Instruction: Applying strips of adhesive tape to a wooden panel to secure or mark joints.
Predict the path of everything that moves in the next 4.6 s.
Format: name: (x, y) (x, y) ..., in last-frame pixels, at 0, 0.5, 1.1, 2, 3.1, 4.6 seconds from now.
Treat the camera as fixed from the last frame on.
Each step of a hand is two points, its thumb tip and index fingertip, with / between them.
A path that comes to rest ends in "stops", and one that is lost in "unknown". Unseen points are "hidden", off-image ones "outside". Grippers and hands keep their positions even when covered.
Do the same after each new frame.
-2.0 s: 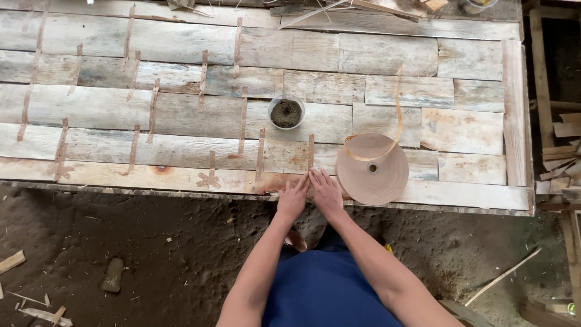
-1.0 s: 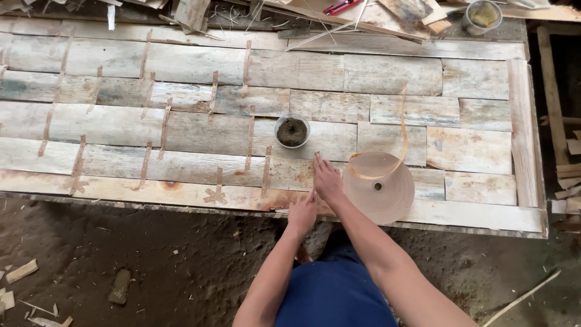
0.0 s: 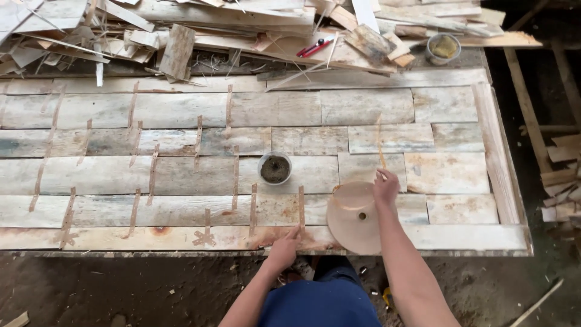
plastic cup with dark sponge: (275, 169) (275, 169) (275, 169) (283, 184) (267, 176) (267, 176)
left hand: (292, 249)/(299, 238) (290, 230)/(281, 241) (264, 181)/(257, 180) (269, 184)/(269, 177) (260, 177)/(254, 161) (254, 182)/(267, 164)
right hand: (379, 173)/(377, 171) (384, 158)/(395, 157) (378, 154)/(379, 152) (322, 161)/(304, 168) (258, 177)/(261, 176) (258, 184)/(264, 184)

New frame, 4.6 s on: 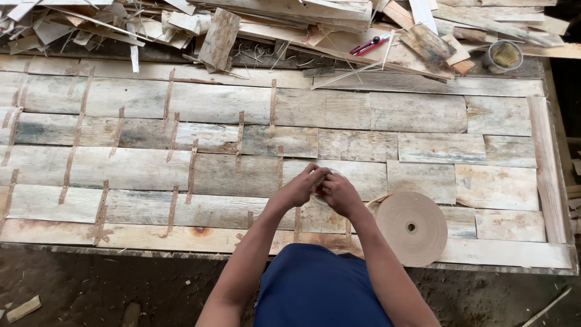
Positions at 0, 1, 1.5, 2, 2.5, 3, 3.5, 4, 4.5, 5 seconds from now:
short strip of brown tape: hidden (292, 199) (309, 186) (315, 185) (311, 178) (316, 175) (315, 174) (314, 174) (320, 183) (341, 191)
left hand: (313, 191)/(330, 173) (306, 186)/(309, 158) (314, 186)/(315, 156) (316, 191)/(322, 164) (324, 200)/(330, 196) (326, 212)/(330, 190) (324, 211)/(331, 186) (331, 218)/(335, 187) (325, 214)/(334, 181) (326, 212)/(333, 181)
right hand: (313, 192)/(319, 191) (406, 144)/(421, 137) (325, 179)/(322, 180) (322, 193)/(321, 193) (333, 193)/(332, 197) (333, 191)/(333, 195) (331, 192)/(333, 198) (333, 189)/(333, 197) (339, 194)/(336, 196) (355, 193)/(353, 196)

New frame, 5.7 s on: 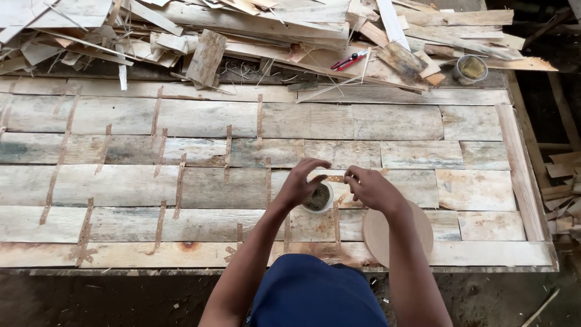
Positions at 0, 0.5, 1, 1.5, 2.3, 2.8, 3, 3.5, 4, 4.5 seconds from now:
short strip of brown tape: (335, 179) (330, 174) (314, 184) (321, 162) (314, 143) (304, 144) (306, 141) (302, 149) (302, 150) (308, 150)
left hand: (326, 177)/(331, 165) (324, 177)/(324, 156) (323, 170)/(311, 150) (308, 177)/(301, 168) (289, 172)/(299, 163) (288, 172)/(299, 164) (287, 172)/(298, 164) (302, 168)/(297, 165) (302, 167)/(299, 166) (304, 171)/(302, 172)
right hand: (349, 179)/(346, 182) (340, 173)/(338, 171) (327, 169)/(327, 156) (332, 147)/(332, 135) (318, 132)/(316, 124) (306, 143)/(302, 136) (308, 143)/(307, 135) (306, 140)/(305, 133) (305, 141)/(304, 134) (310, 134)/(310, 128)

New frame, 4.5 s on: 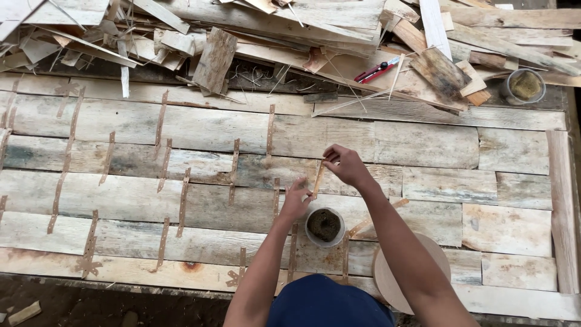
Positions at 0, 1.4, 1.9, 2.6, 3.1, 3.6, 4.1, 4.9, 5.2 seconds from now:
right hand: (324, 165)/(324, 156) (316, 156)/(315, 149) (315, 155)/(319, 146) (315, 150)/(325, 147) (314, 156)/(326, 152) (314, 161)/(328, 155) (313, 164)/(324, 167) (314, 173)/(313, 156) (313, 180)/(312, 164)

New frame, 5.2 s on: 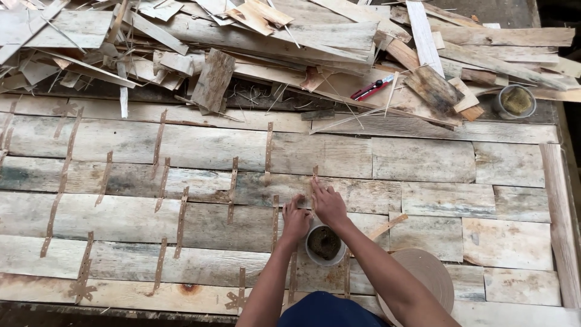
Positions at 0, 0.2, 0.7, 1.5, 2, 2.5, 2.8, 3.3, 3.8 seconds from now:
right hand: (313, 197)/(311, 180) (312, 199)/(311, 182) (310, 195)/(308, 178) (318, 209)/(318, 211) (313, 212)/(317, 214) (314, 217)/(315, 219) (312, 217)/(315, 219) (313, 216)/(316, 219) (310, 217)/(328, 212)

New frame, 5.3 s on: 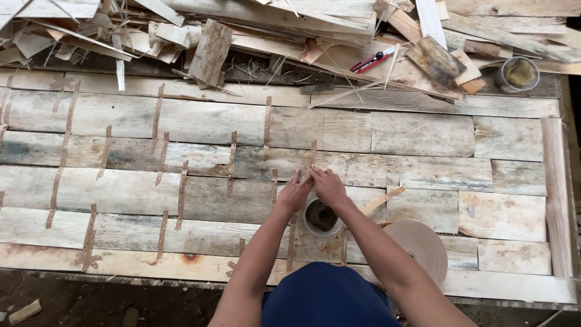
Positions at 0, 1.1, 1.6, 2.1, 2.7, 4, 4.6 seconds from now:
plastic cup with dark sponge: (322, 217) (322, 217) (322, 217) (322, 217) (325, 215) (348, 219) (348, 219)
left hand: (303, 194)/(315, 179) (300, 198)/(313, 183) (304, 195)/(314, 185) (308, 196)/(314, 190) (307, 208)/(308, 201) (334, 231)/(327, 225) (381, 267)/(373, 259)
right hand: (320, 183)/(310, 172) (318, 165)/(311, 151) (319, 160)/(311, 144) (330, 179)/(323, 164) (371, 211)/(370, 210) (441, 239)/(441, 235) (419, 263)/(441, 231)

